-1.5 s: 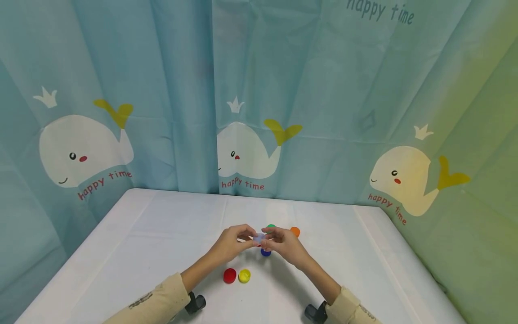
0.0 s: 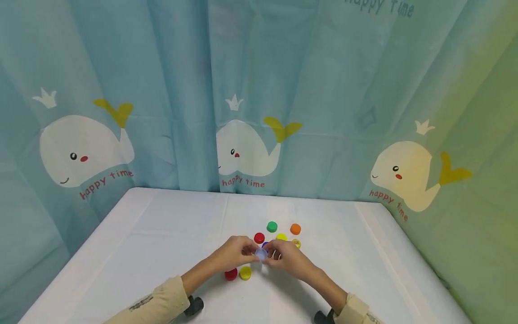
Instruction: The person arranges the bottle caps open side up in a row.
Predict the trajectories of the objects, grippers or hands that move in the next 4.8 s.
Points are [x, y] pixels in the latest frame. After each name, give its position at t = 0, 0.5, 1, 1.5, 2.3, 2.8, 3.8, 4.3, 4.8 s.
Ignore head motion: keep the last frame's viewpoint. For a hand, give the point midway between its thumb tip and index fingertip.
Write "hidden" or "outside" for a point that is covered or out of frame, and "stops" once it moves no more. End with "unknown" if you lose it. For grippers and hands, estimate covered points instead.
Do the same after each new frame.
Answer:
pale lavender bottle cap: [261, 255] [262, 263] [261, 270] stops
left hand: [260, 257] [259, 266] [258, 274] [258, 275] [256, 269] [250, 253] [251, 241] stops
right hand: [263, 259] [263, 268] [263, 275] [262, 276] [270, 274] [273, 253] [261, 236] [260, 241] [260, 242]

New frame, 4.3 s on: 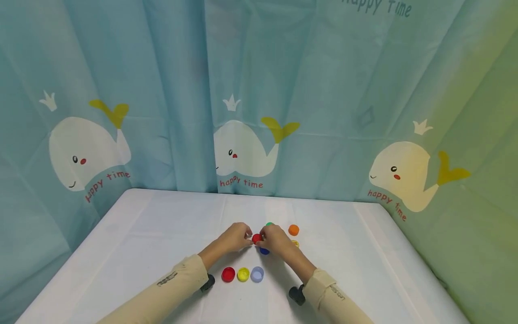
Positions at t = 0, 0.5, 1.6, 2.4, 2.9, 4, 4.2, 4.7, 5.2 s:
red bottle cap: [257, 238] [256, 238] [256, 233] [255, 237] [259, 241] [261, 244] [264, 245] [269, 250] [272, 257]
left hand: [251, 241] [252, 242] [251, 235] [253, 237] [257, 241] [259, 246] [260, 246] [267, 256] [270, 264]
right hand: [257, 242] [258, 243] [255, 237] [257, 238] [261, 243] [263, 248] [264, 249] [271, 256] [275, 264]

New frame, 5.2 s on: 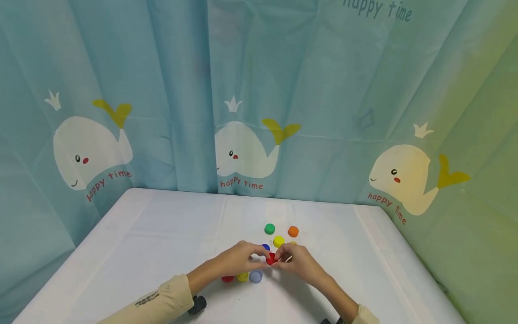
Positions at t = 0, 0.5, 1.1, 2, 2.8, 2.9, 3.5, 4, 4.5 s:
red bottle cap: [271, 258] [272, 267] [270, 273] stops
left hand: [269, 265] [270, 276] [267, 280] [266, 282] [265, 257] [264, 249] [262, 244] [259, 249] [260, 251]
right hand: [275, 265] [276, 273] [274, 279] [273, 282] [272, 259] [273, 255] [270, 247] [265, 252] [264, 252]

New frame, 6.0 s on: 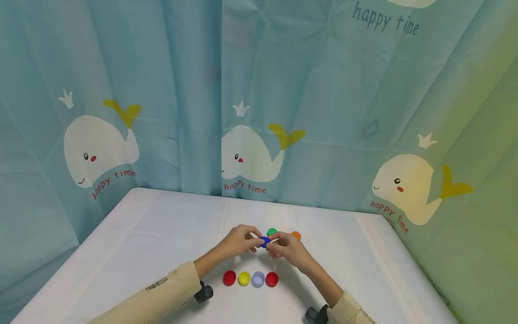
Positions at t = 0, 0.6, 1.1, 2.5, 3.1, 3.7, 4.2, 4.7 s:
dark blue bottle cap: [265, 242] [267, 244] [269, 246] [282, 263] [284, 270] [284, 278] stops
wooden toothpick: [256, 237] [257, 238] [258, 243] [273, 261] hidden hidden hidden hidden
left hand: [263, 242] [265, 244] [267, 249] [278, 269] [279, 276] [278, 283] stops
right hand: [267, 246] [268, 247] [271, 251] [285, 270] [287, 278] [286, 285] stops

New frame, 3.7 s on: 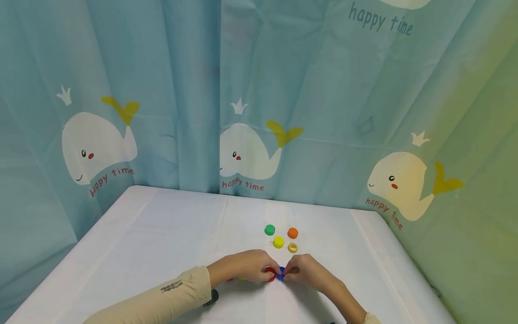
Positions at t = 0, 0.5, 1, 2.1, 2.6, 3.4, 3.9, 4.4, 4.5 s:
left hand: [276, 278] [277, 279] [276, 276] [265, 230] [262, 220] [267, 229] [265, 227] [266, 223] [266, 222]
right hand: [284, 280] [285, 280] [284, 278] [276, 230] [273, 226] [271, 232] [270, 232] [268, 228] [268, 227]

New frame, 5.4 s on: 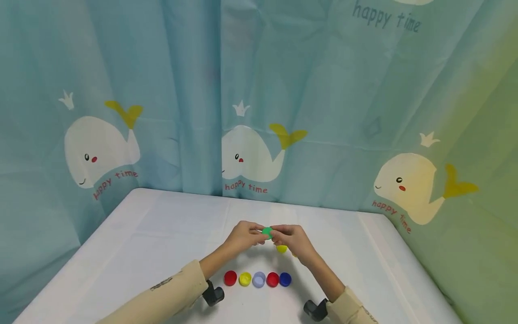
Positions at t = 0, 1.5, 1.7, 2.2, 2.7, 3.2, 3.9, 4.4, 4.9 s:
green bottle cap: [267, 232] [277, 237] [281, 242] [286, 247] [289, 253] [295, 262] [299, 271] [299, 273] [297, 277]
left hand: [268, 235] [280, 240] [283, 246] [286, 249] [289, 256] [290, 257] [293, 268] [296, 271] [295, 276]
right hand: [270, 231] [281, 242] [283, 248] [288, 249] [290, 256] [295, 264] [299, 274] [300, 277] [300, 283]

